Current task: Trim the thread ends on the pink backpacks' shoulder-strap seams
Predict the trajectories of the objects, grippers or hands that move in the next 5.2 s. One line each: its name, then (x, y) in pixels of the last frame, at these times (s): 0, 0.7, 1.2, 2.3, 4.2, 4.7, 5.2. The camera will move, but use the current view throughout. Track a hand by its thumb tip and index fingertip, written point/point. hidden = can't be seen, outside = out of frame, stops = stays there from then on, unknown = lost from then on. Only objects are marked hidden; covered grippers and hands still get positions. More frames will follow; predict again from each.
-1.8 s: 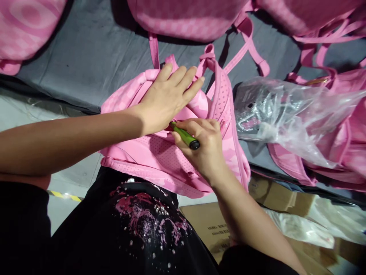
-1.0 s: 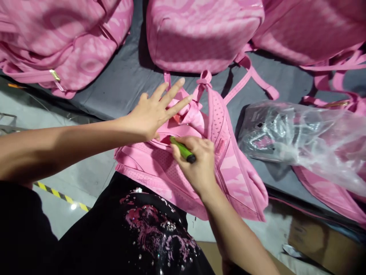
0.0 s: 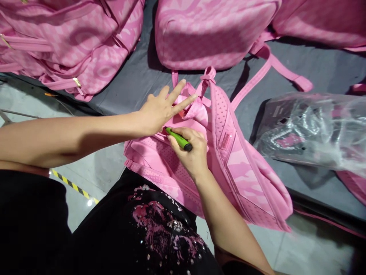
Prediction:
green pen-shaped thread trimmer: (179, 139) (176, 145) (179, 139) (172, 135) hidden (185, 138) (175, 136)
pink patterned backpack: (203, 157) (209, 159) (209, 154) (192, 146) (195, 149) (205, 159) (198, 153)
left hand: (165, 123)/(195, 96) (161, 122)/(190, 84) (162, 124)/(187, 84) (158, 116)/(188, 87) (169, 111)/(198, 93) (167, 115)/(195, 96) (163, 111)/(194, 93)
right hand: (169, 137)/(169, 133) (166, 144)/(165, 139) (170, 136)/(170, 132) (163, 132)/(164, 127) unknown

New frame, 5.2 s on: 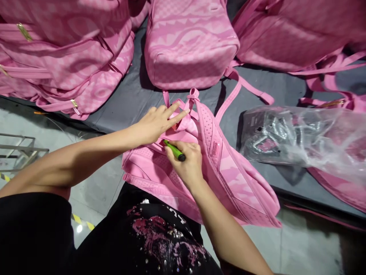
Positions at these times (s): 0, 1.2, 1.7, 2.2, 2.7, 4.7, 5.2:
green pen-shaped thread trimmer: (174, 150) (301, 131) (297, 133) outside (288, 180) (216, 192) (227, 131)
pink patterned backpack: (197, 164) (183, 172) (191, 175) (184, 170) (193, 188) (186, 186) (225, 76)
black hang tag: hidden hidden hidden (337, 139) (237, 152) hidden hidden
left hand: (161, 127)/(188, 111) (160, 128)/(181, 114) (159, 126)/(183, 115) (159, 130)/(182, 114) (203, 144)/(202, 149) (154, 153)/(151, 133) unknown
right hand: (165, 146)/(165, 143) (284, 128)/(287, 127) (276, 126)/(276, 133) (344, 146)/(342, 148) (252, 160)/(237, 147) (209, 193)/(210, 201) unknown

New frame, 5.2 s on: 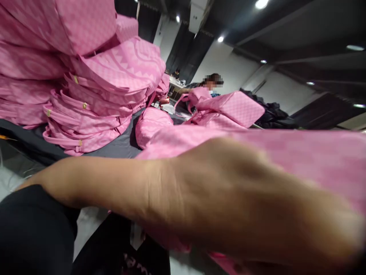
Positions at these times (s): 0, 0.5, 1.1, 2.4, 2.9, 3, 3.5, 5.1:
green pen-shaped thread trimmer: (180, 181) (181, 151) (181, 163) (158, 196) (215, 223) (206, 221) (194, 214) (166, 197)
pink patterned backpack: (178, 155) (191, 108) (167, 119) stops
pink patterned backpack: (120, 73) (120, 73) (120, 73) (159, 205) (156, 208) (148, 209) (150, 213) (142, 211)

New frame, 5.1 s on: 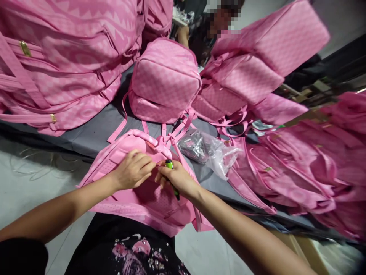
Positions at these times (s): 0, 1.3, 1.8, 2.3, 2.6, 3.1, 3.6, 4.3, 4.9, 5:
green pen-shaped thread trimmer: (172, 176) (187, 179) (192, 132) (196, 101) (194, 117) (197, 135) (204, 193) (196, 171) (187, 181) (188, 180)
pink patterned backpack: (167, 75) (167, 75) (167, 75) (183, 66) (186, 79) (173, 78) (182, 73) stops
pink patterned backpack: (146, 183) (139, 173) (122, 160) (122, 160) (122, 160) (122, 160) (142, 180) (150, 174) (133, 157) (133, 158)
pink patterned backpack: (159, 109) (159, 109) (164, 107) (168, 104) (169, 111) (157, 112) (167, 109) stops
right hand: (158, 169)/(159, 169) (185, 178)/(181, 170) unknown

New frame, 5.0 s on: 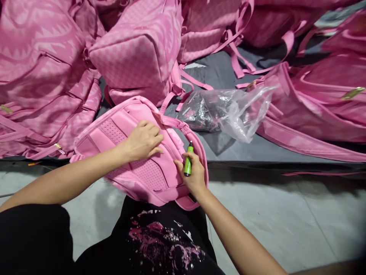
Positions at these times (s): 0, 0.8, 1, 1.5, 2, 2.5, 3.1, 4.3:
green pen-shaped thread trimmer: (189, 160) (193, 145) (192, 145) (187, 147) (186, 145) (179, 153) (180, 166) (173, 152)
pink patterned backpack: (140, 153) (133, 148) (132, 148) (130, 147) (131, 147) (138, 155) (172, 175) (169, 171)
left hand: (163, 148)/(152, 139) (164, 148)/(160, 147) (162, 146)/(161, 148) (162, 146)/(162, 147) (162, 145)/(161, 146) (146, 144)/(140, 138) (146, 139)/(152, 129) (158, 137)/(176, 117)
right hand: (176, 160)/(182, 155) (175, 143)/(180, 142) (174, 142)/(176, 142) (171, 145)/(173, 142) (170, 144)/(173, 142) (166, 152)/(166, 139) (166, 159)/(158, 154) (165, 154)/(160, 150)

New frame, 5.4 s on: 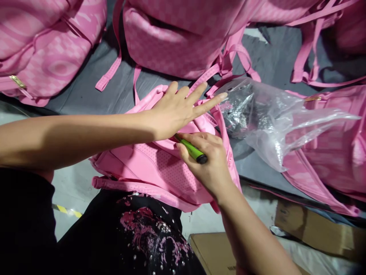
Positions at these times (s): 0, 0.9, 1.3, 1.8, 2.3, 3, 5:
green pen-shaped thread trimmer: (192, 149) (189, 152) (185, 153) (170, 148) (157, 141) (159, 142) (292, 120)
pink patterned backpack: (166, 153) (167, 156) (174, 166) (177, 168) (175, 164) (167, 162) (160, 159)
left hand: (187, 126)/(224, 95) (179, 119)/(226, 93) (153, 130)/(198, 84) (142, 119)/(181, 92) (139, 116)/(180, 92) (140, 113)/(177, 93) (139, 110)/(168, 91)
right hand: (180, 146)/(178, 139) (176, 142)/(175, 138) (170, 145)/(169, 139) (161, 145)/(161, 136) (150, 139)/(149, 130) (148, 136)/(148, 129) (288, 104)/(280, 109)

